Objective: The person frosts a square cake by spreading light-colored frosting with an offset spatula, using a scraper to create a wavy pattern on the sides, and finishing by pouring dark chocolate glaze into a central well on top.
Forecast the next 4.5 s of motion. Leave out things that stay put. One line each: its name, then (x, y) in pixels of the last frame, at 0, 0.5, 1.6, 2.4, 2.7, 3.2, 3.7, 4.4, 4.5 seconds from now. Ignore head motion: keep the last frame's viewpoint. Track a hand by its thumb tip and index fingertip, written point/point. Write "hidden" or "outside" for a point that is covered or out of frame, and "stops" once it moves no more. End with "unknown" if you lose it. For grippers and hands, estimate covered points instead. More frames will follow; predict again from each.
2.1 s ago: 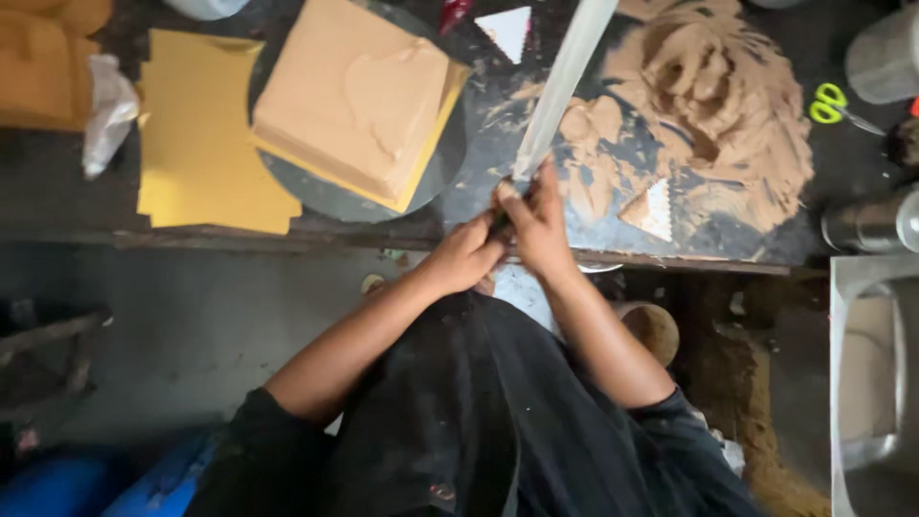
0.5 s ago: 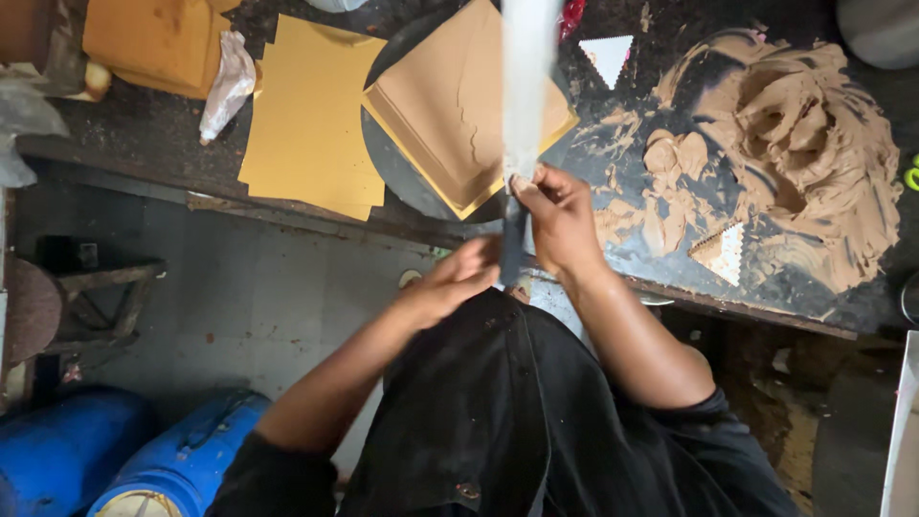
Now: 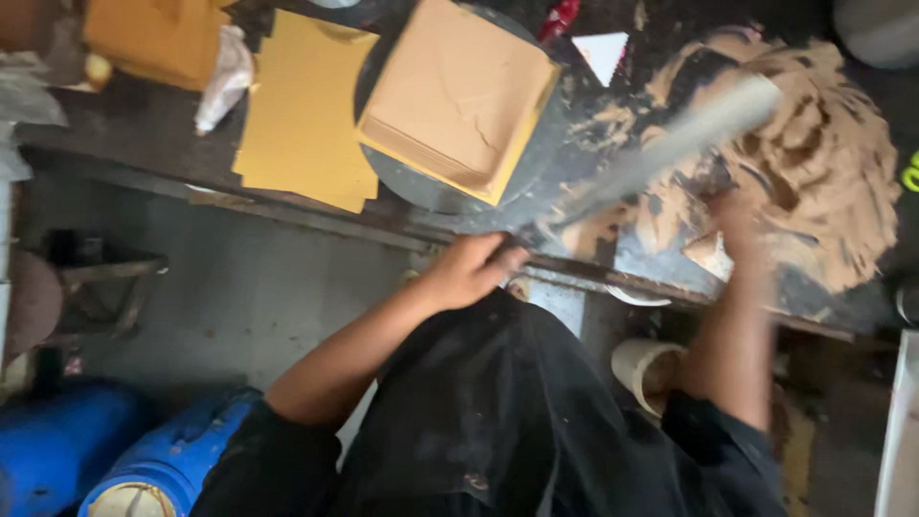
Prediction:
long metal spatula with black handle: (639, 169) (596, 91) (417, 150) (597, 130) (572, 88) (535, 125) (451, 190) (587, 138) (572, 128)
square frosted cake on gold board: (457, 98) (457, 98) (457, 98) (457, 98) (457, 98) (432, 108) (417, 112) stops
round dark metal turntable: (459, 109) (459, 109) (459, 109) (459, 109) (459, 109) (436, 117) (420, 120) stops
left hand: (522, 259)/(515, 256) (463, 218)/(464, 206) (423, 223)/(428, 210) (520, 230)/(509, 242) (479, 227)/(482, 220) (402, 208)/(404, 197) (443, 247)/(449, 223) (501, 245)/(495, 235) (513, 230)/(501, 221)
right hand: (701, 213)/(730, 198) (583, 184)/(603, 153) (483, 212)/(468, 194) (591, 216)/(596, 177) (567, 168)/(586, 141) (543, 183)/(555, 171) (498, 237)/(479, 228) (616, 196)/(621, 176) (562, 213)/(568, 175)

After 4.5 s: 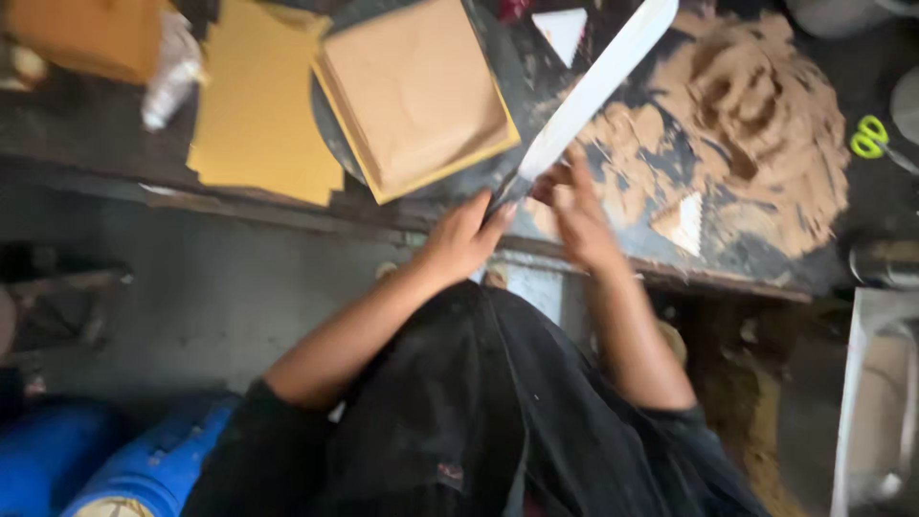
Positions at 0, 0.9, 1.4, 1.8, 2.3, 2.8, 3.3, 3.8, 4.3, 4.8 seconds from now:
long metal spatula with black handle: (577, 112) (546, 142) (438, 191) (705, 235) (629, 117) (605, 114) (553, 99) (521, 93) (409, 181) (582, 266)
square frosted cake on gold board: (416, 92) (441, 100) (450, 91) (450, 91) (450, 91) (465, 95) (453, 92) (442, 90) (446, 78) (446, 78)
round dark metal turntable: (419, 98) (441, 102) (446, 95) (446, 95) (446, 95) (458, 101) (450, 106) (447, 105) (448, 92) (448, 92)
left hand: (520, 216)/(507, 209) (405, 196)/(405, 180) (417, 222)/(424, 199) (546, 269)/(532, 255) (551, 218)/(542, 215) (350, 161)/(399, 176) (373, 169)/(379, 158) (381, 176)/(384, 161) (405, 205)/(421, 198) (551, 267)/(538, 257)
right hand: (569, 201)/(574, 163) (546, 178)/(553, 170) (471, 215)/(455, 204) (716, 183)/(718, 175) (568, 209)/(580, 165) (599, 190)/(619, 150) (558, 168)/(571, 139) (531, 164)/(540, 128) (461, 223)/(446, 198) (736, 158)/(736, 157)

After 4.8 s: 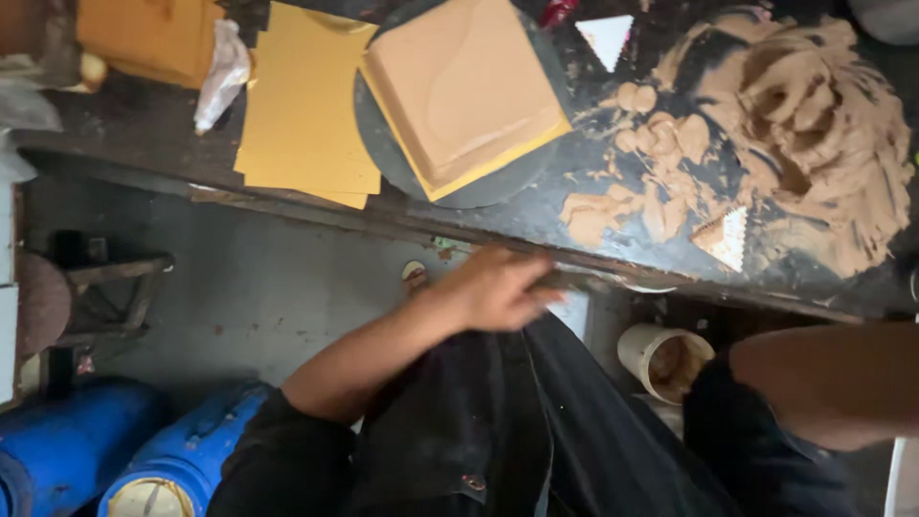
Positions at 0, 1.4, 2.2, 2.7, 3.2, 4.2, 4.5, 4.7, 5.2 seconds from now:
long metal spatula with black handle: (589, 283) (499, 238) (499, 238) (499, 238) (499, 238) hidden hidden hidden hidden
square frosted cake on gold board: (464, 89) (464, 89) (464, 89) (464, 89) (486, 90) (516, 43) stops
round dark metal turntable: (462, 103) (462, 103) (462, 103) (462, 103) (484, 106) (499, 54) stops
clear piping bag of tan frosting: hidden (151, 73) (238, 147) (456, 180) (671, 158) (509, 120) (510, 122) (514, 129) (547, 123)
left hand: (560, 288)/(546, 276) (221, 116)/(191, 93) (304, 193)/(325, 174) (464, 229)/(463, 165) (414, 150)/(380, 127) (537, 226)/(524, 148) (546, 228)/(528, 153) (548, 228)/(530, 155) (580, 239)/(566, 165)
right hand: (746, 173)/(747, 172) (633, 259)/(696, 241) (348, 99)/(338, 131) (574, 124)/(555, 132) (801, 151)/(723, 208) (638, 186)/(612, 217) (648, 173)/(611, 208) (661, 188)/(616, 227) (619, 237)/(622, 256)

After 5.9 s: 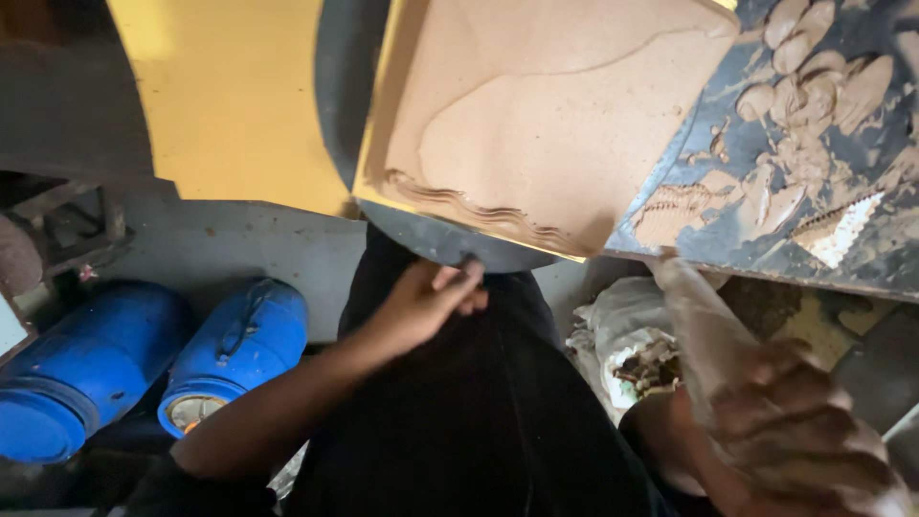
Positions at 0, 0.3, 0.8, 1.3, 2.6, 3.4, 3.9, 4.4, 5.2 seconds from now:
square frosted cake on gold board: (546, 115) (583, 110) (609, 109) (609, 109) (563, 106) (531, 121) (531, 121) (531, 121) (524, 107)
round dark metal turntable: (517, 115) (551, 106) (564, 113) (564, 113) (541, 99) (535, 118) (535, 118) (535, 118) (524, 104)
clear piping bag of tan frosting: (718, 352) (657, 322) (583, 319) (600, 323) (692, 293) (539, 307) (575, 314) (634, 323) (689, 308)
left hand: (484, 275)/(493, 283) (406, 192)/(412, 178) (511, 380)/(507, 295) (562, 448)/(582, 308) (297, 41)/(339, 45) (489, 389)/(487, 295) (518, 404)/(547, 308) (557, 416)/(607, 318) (323, 61)/(372, 80)
right hand: (813, 498)/(749, 454) (779, 455)/(713, 413) (765, 479)/(662, 418) (783, 470)/(684, 421) (792, 291)/(817, 325) (718, 458)/(603, 390) (762, 444)/(643, 386) (817, 468)/(700, 393) (859, 444)/(748, 398)

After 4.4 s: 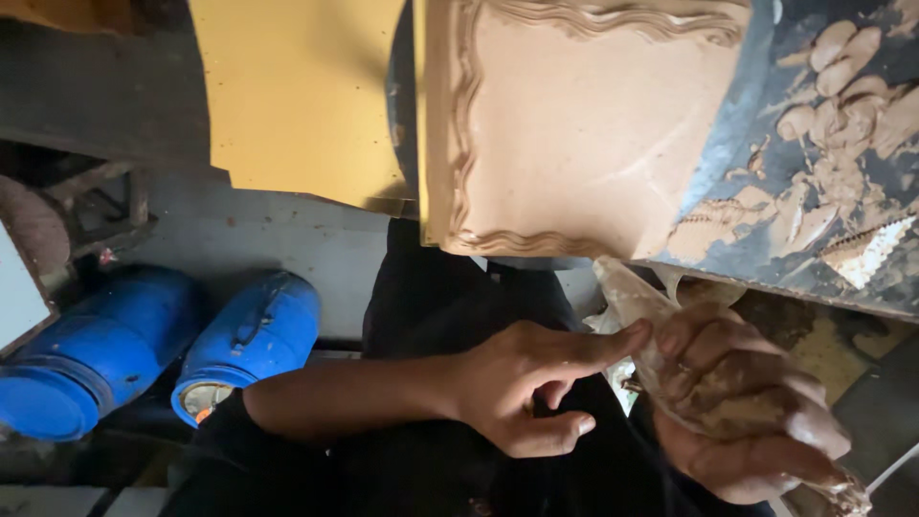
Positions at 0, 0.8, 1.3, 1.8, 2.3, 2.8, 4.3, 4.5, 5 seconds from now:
square frosted cake on gold board: (577, 126) (553, 104) (578, 78) (562, 69) stops
round dark metal turntable: (574, 118) (553, 101) (571, 97) (561, 90) stops
clear piping bag of tan frosting: (661, 333) (716, 319) (638, 296) (569, 291) (621, 307) (677, 318) (591, 186) (581, 185) (681, 187)
left hand: (577, 425)/(634, 327) (350, 47)/(396, 69) (333, 117)/(399, 78) (538, 430)/(546, 287) (557, 437)/(593, 297) (589, 449)/(656, 310) (560, 296)/(566, 184) (557, 296)/(561, 186) (628, 298)/(657, 193)
right hand: (852, 494)/(727, 409) (895, 470)/(775, 415) (847, 442)/(710, 381) (799, 459)/(646, 386) (830, 475)/(717, 388) (856, 496)/(726, 417) (705, 306)/(615, 258) (694, 311)/(611, 263) (776, 312)/(716, 264)

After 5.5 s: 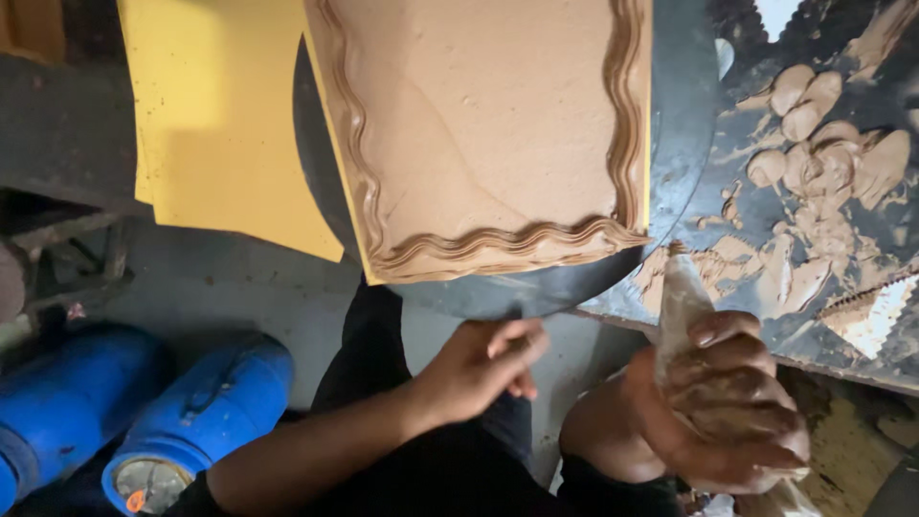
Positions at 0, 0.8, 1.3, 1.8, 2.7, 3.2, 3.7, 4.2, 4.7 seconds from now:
square frosted cake on gold board: (488, 122) (513, 100) (457, 130) (457, 130) (523, 145) (472, 161) stops
round dark metal turntable: (503, 132) (486, 117) (420, 137) (420, 137) (502, 135) (452, 149) stops
clear piping bag of tan frosting: (689, 327) (466, 321) (430, 310) (522, 337) (500, 365) (463, 342) (534, 357) (610, 371) (588, 386)
left hand: (536, 340)/(546, 333) (358, 245)/(342, 192) (406, 415)/(415, 338) (460, 428)/(485, 357) (367, 227)/(347, 247) (428, 440)/(435, 366) (459, 443)/(492, 370) (534, 431)/(578, 369) (564, 416)/(587, 351)
right hand: (798, 473)/(722, 422) (585, 493)/(493, 418) (404, 418)/(438, 409) (478, 406)/(516, 428) outside/(545, 446) (554, 515)/(492, 442) outside/(572, 440) outside/(624, 470) outside/(689, 494)

